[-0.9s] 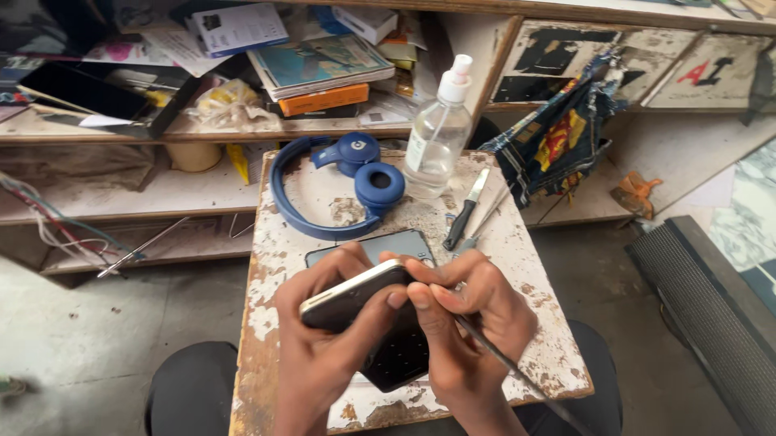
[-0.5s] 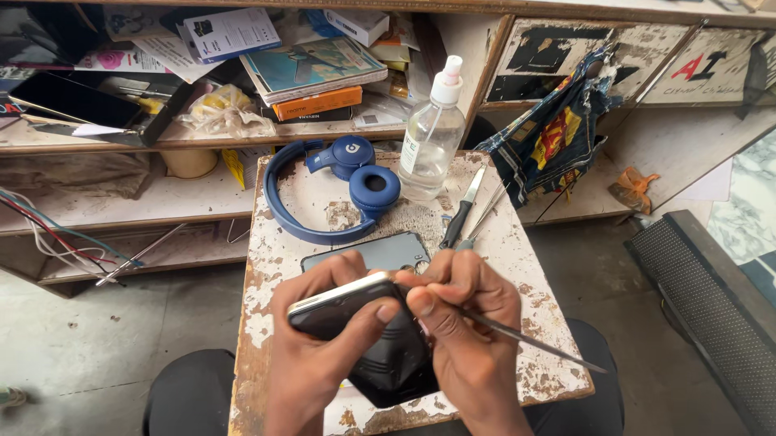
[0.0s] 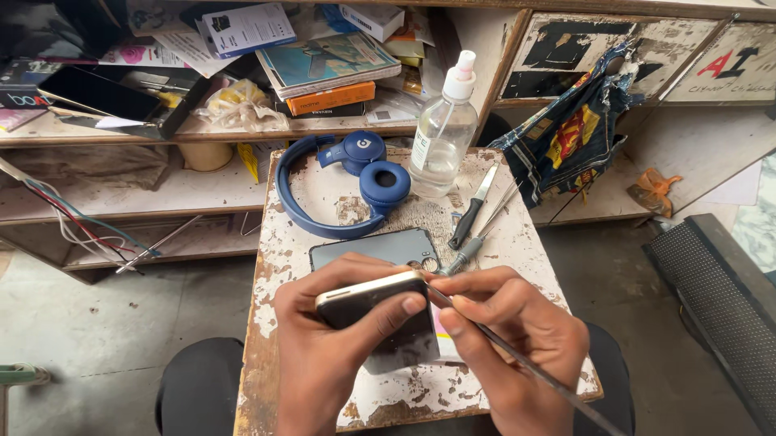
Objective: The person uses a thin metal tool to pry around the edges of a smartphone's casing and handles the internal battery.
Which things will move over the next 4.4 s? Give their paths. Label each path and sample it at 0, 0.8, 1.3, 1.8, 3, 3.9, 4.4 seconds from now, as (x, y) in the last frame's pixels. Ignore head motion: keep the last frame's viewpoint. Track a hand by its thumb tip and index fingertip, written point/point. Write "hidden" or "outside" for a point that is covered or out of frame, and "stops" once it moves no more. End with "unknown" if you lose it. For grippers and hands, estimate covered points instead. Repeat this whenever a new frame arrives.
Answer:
gold-edged black smartphone: (378, 315) (398, 285) (400, 292) (419, 294) (407, 281) (410, 269) (395, 275)
long thin metal pry tool: (521, 360) (558, 364) (547, 360) (553, 360) (524, 360) (548, 349) (524, 350)
left hand: (416, 302)/(407, 281) (438, 303)/(428, 281) (443, 311)/(434, 291) (453, 312)/(444, 294) (446, 301)/(435, 285) (450, 280)/(437, 268) (431, 278)/(406, 269)
right hand: (449, 314)/(464, 324) (487, 321)/(503, 332) (483, 323)/(499, 336) (485, 311)/(502, 326) (475, 310)/(493, 328) (490, 299)/(504, 308) (456, 279)/(466, 301)

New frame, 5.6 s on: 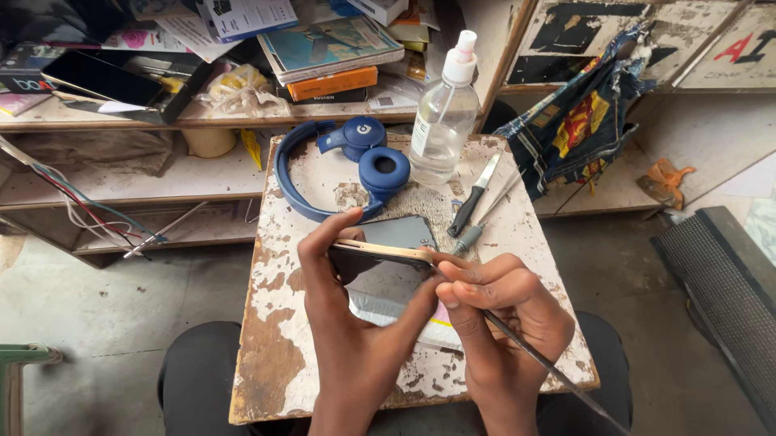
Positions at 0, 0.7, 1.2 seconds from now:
gold-edged black smartphone: (383, 272) (433, 295) (423, 283)
long thin metal pry tool: (531, 351) (559, 370) (542, 358)
left hand: (431, 281)/(353, 214) (487, 312)/(418, 240) (476, 308)/(425, 234)
right hand: (448, 285)/(464, 297) (484, 326)/(503, 330) (467, 300)/(489, 323)

